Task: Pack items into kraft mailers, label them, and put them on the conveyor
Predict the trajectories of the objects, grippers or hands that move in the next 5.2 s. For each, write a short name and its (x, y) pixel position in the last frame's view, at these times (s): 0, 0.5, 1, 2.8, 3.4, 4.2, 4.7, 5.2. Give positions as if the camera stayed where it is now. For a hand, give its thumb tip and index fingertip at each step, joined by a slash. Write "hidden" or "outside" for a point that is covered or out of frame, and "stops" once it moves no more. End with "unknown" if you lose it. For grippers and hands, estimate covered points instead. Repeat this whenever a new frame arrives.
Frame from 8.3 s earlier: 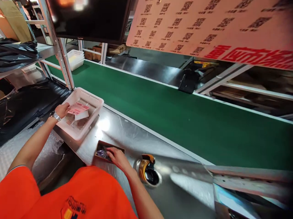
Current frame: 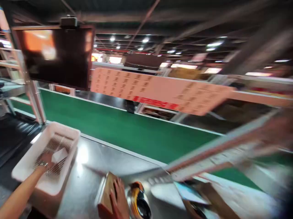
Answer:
white shipping label: hidden hidden (81, 160) outside outside outside outside outside

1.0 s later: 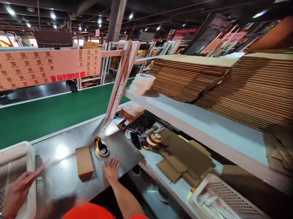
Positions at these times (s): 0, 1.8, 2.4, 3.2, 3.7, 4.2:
white shipping label: (38, 171) (126, 170) (124, 173) (147, 198) (141, 187) (154, 193)
left hand: (34, 177)/(42, 170) (136, 174)/(128, 172) (137, 178)/(127, 176) (147, 190)/(142, 197) (139, 184)/(134, 185) (143, 190)/(143, 190)
right hand: (104, 160)/(109, 157) (147, 181)/(139, 182) (145, 186)/(136, 188) (151, 197)/(147, 201) unknown

